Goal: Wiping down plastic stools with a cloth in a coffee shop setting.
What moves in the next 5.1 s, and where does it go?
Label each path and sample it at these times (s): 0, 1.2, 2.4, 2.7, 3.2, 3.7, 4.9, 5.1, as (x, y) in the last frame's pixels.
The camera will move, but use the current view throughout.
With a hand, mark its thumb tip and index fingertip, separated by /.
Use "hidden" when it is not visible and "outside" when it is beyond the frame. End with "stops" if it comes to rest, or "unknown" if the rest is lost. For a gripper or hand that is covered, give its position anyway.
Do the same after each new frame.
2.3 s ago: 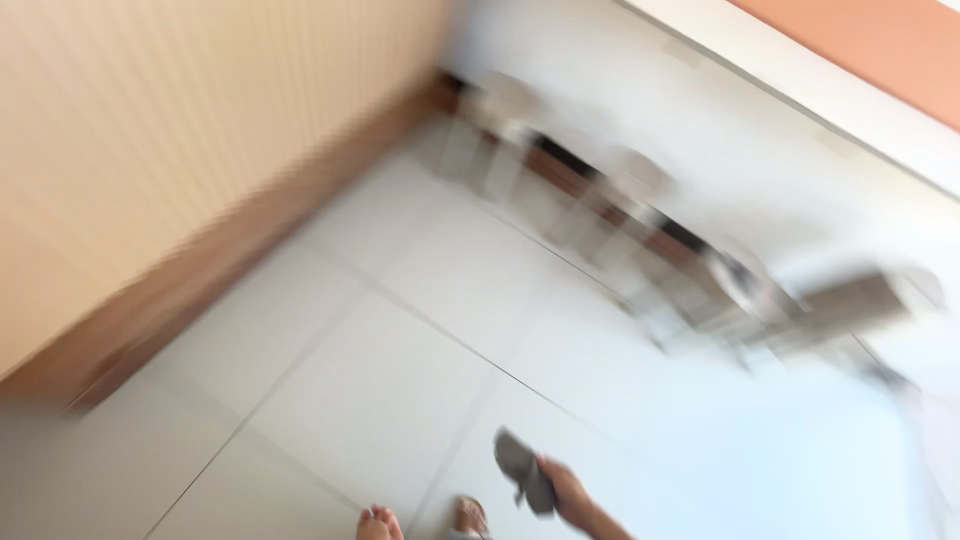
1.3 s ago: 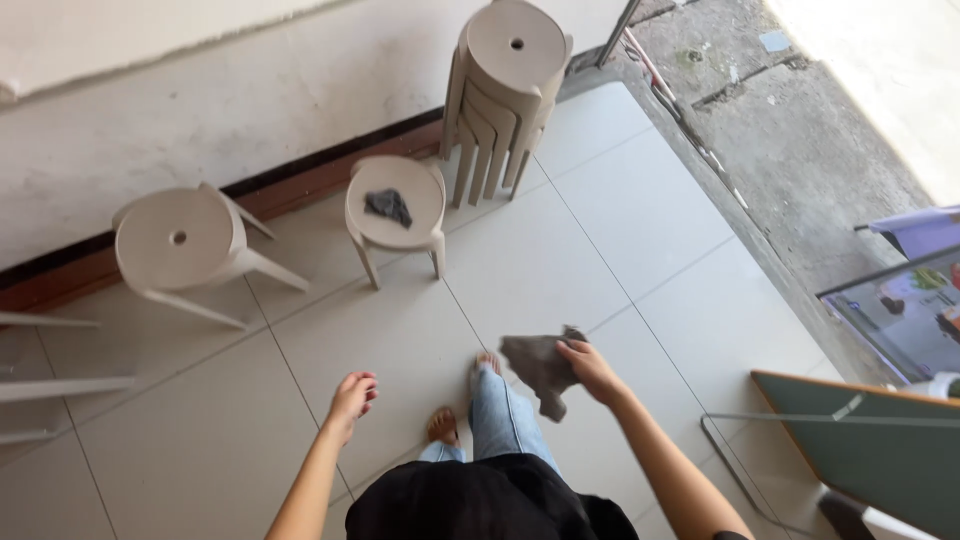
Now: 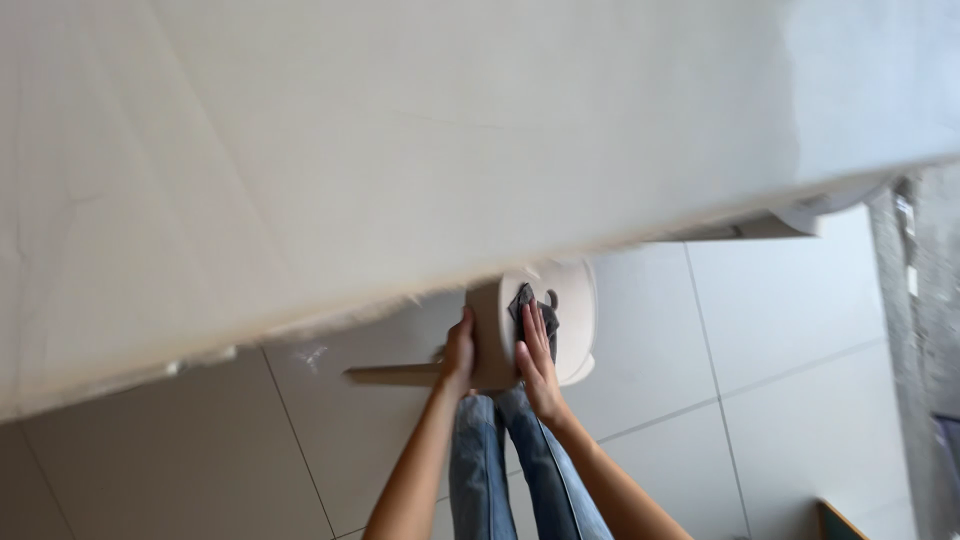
beige plastic stool: (502, 337) outside outside outside outside outside outside outside
dark gray cloth: (530, 315) outside (551, 532) outside outside outside outside outside
left hand: (459, 318)/(479, 323) outside outside outside outside outside outside outside
right hand: (516, 355)/(526, 317) outside outside/(552, 509) outside outside outside outside outside

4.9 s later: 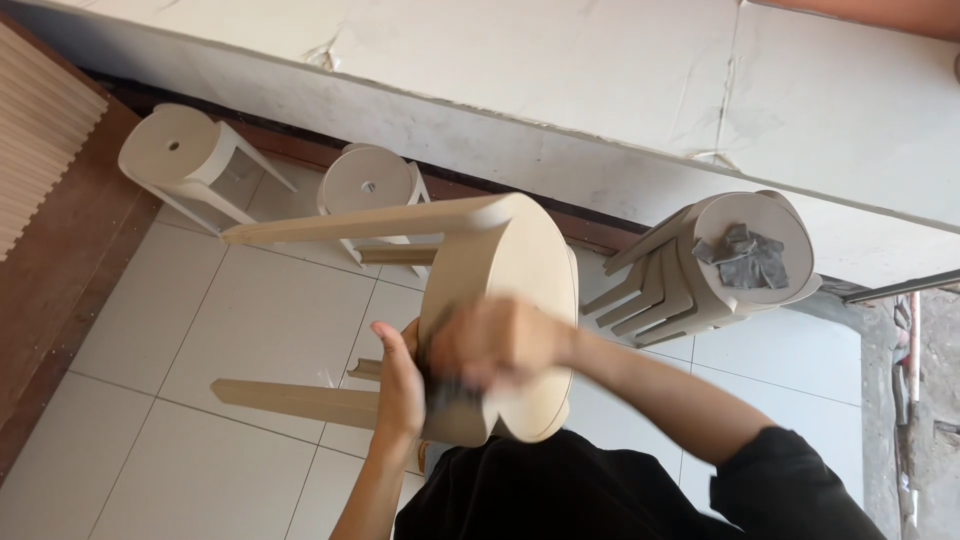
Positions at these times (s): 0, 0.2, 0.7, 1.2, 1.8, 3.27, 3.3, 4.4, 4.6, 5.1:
beige plastic stool: (465, 315) (407, 349) (305, 397) (286, 383) (285, 378) (270, 309) (267, 307) (243, 289) (267, 280) (312, 347)
dark gray cloth: (447, 382) (369, 341) (273, 484) (267, 461) (263, 417) (483, 376) (463, 367) (240, 373) (263, 317) (313, 305)
left hand: (373, 326)/(448, 314) (298, 354)/(402, 338) (198, 414)/(310, 385) (167, 396)/(291, 374) (179, 385)/(300, 360) (104, 329)/(253, 287) (98, 329)/(248, 287) (92, 329)/(222, 289) (140, 312)/(262, 267) (223, 329)/(324, 301)
right hand: (464, 351)/(444, 346) (398, 368)/(379, 359) (280, 516)/(271, 496) (234, 521)/(233, 450) (287, 445)/(275, 391) (512, 362)/(491, 348) (493, 358)/(472, 336) (292, 407)/(252, 372) (302, 357)/(267, 314) (344, 356)/(319, 308)

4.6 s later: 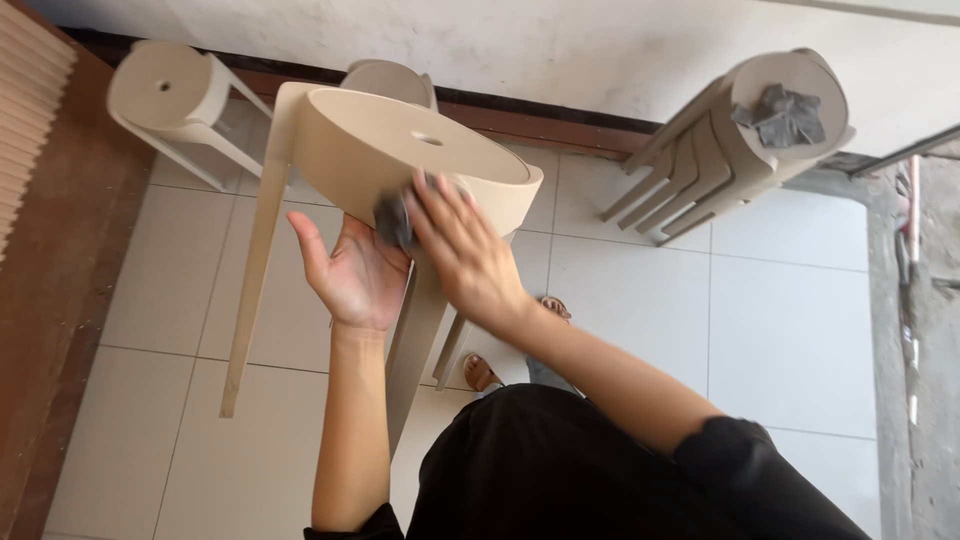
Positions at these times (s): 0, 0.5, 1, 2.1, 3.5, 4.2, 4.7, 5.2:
beige plastic stool: (393, 183) (434, 255) (409, 241) (433, 206) (400, 296) (409, 287) (352, 251) (324, 286)
dark gray cloth: (399, 218) (441, 203) (425, 177) (579, 207) (381, 327) (382, 298) (399, 328) (448, 345)
left hand: (285, 222)/(380, 175) (350, 243)/(434, 210) (318, 245)/(408, 211) (351, 339)/(367, 322) (254, 281)/(308, 239) (275, 233)/(357, 200) (206, 241)/(258, 182) (172, 290)/(220, 222)
right hand: (436, 258)/(406, 212) (474, 253)/(450, 203) (474, 195)/(459, 179) (568, 207)/(558, 196) (437, 332)/(394, 328) (427, 341)/(392, 327) (456, 346)/(430, 339) (479, 331)/(456, 327)

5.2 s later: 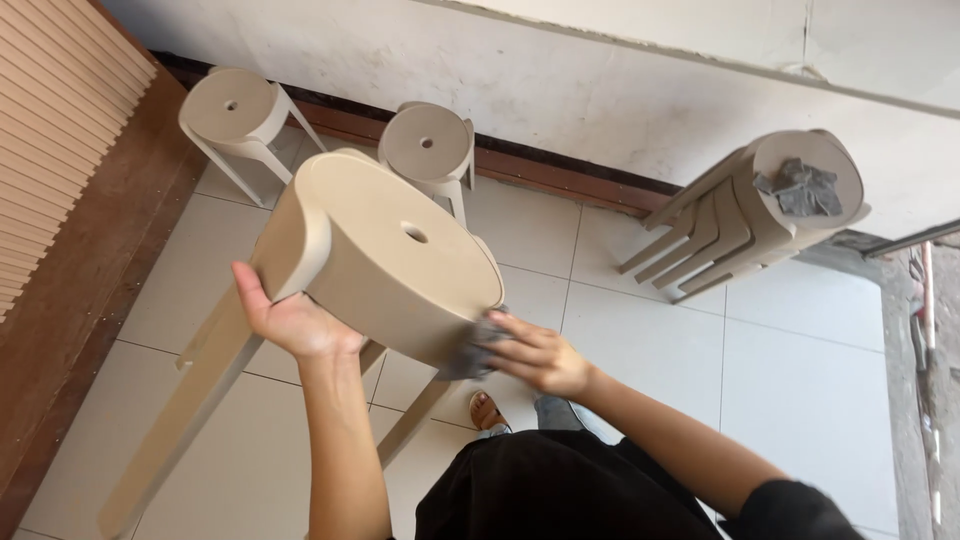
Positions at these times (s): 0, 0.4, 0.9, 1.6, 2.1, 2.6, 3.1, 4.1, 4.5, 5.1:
beige plastic stool: (367, 278) (384, 276) (425, 270) (412, 271) (423, 256) (511, 237) (534, 262) (415, 228) (397, 247) (373, 254)
dark gray cloth: (474, 349) (506, 358) (455, 322) (519, 276) (503, 333) hidden hidden (483, 313) (490, 319) (520, 312)
left hand: (236, 262)/(285, 207) (235, 268)/(274, 216) (360, 257)/(395, 245) (342, 249)/(393, 240) (302, 216)/(353, 213) (378, 288)/(421, 252) (423, 217)/(446, 203) (318, 295)/(321, 290) (289, 305)/(298, 300) (201, 329)/(234, 310)
right hand: (505, 340)/(484, 333) (506, 337)/(494, 320) (447, 341)/(458, 316) (492, 325)/(514, 277) (574, 251)/(510, 255) (598, 284)/(558, 273) (621, 331)/(582, 313) (478, 359)/(465, 338) (482, 357)/(483, 328) (526, 308)/(497, 284)

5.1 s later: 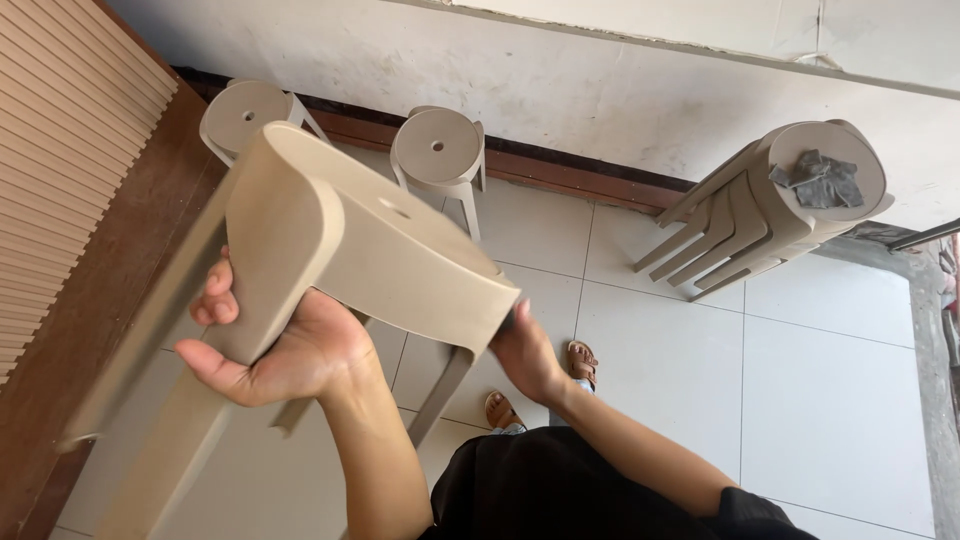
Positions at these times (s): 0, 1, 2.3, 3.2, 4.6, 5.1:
beige plastic stool: (353, 262) (391, 289) (351, 255) (355, 245) (406, 239) (382, 285)
dark gray cloth: (510, 316) (519, 317) (456, 272) (524, 233) hidden (507, 345)
left hand: (181, 340)/(214, 321) (396, 307)/(400, 291) (326, 280)/(332, 255) (314, 304)/(331, 273) (337, 348)/(365, 304) (281, 295)/(303, 250)
right hand: (515, 313)/(487, 289) (527, 308)/(514, 307) (438, 312)/(422, 278) (476, 255)/(487, 225) (548, 266)/(480, 261) (513, 330)/(510, 344)

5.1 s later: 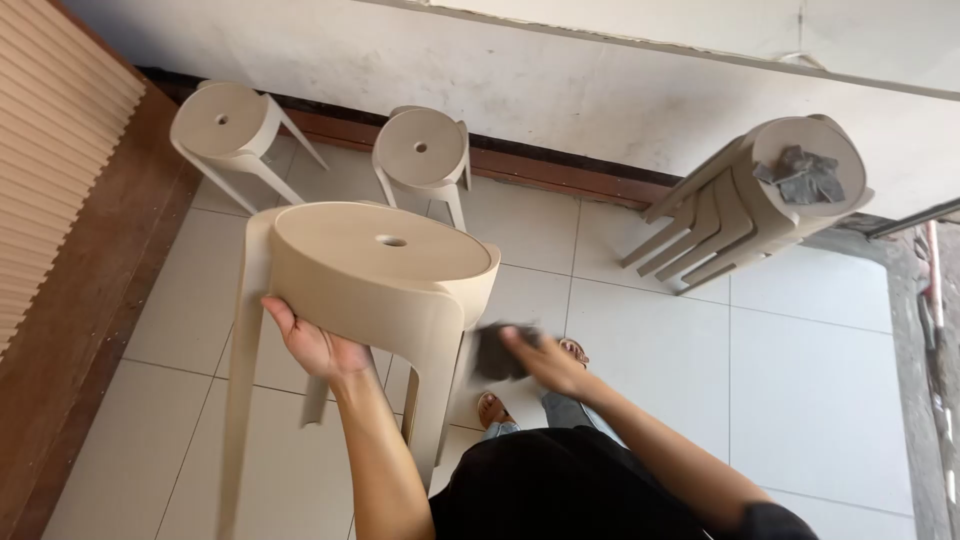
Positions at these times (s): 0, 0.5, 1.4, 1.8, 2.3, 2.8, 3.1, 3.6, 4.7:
beige plastic stool: (375, 293) (379, 303) (342, 280) (357, 287) (349, 290) (360, 269) (363, 284) (358, 282) (421, 237)
dark gray cloth: (502, 351) (367, 296) (394, 302) (434, 317) (428, 323) (428, 301) (462, 322) (522, 299) (529, 284)
left hand: (271, 304)/(293, 258) (300, 307)/(349, 266) (267, 294)/(322, 246) (286, 296)/(326, 248) (274, 303)/(319, 254) (290, 290)/(340, 241) (277, 284)/(334, 233) (267, 278)/(326, 233) (341, 268)/(363, 244)
right hand: (509, 336)/(505, 349) (381, 347)/(343, 298) (405, 365)/(357, 335) (423, 369)/(391, 319) (430, 360)/(385, 330) (433, 333)/(386, 296) (466, 326)/(431, 304) (534, 302)/(517, 288) (528, 260)/(508, 263)

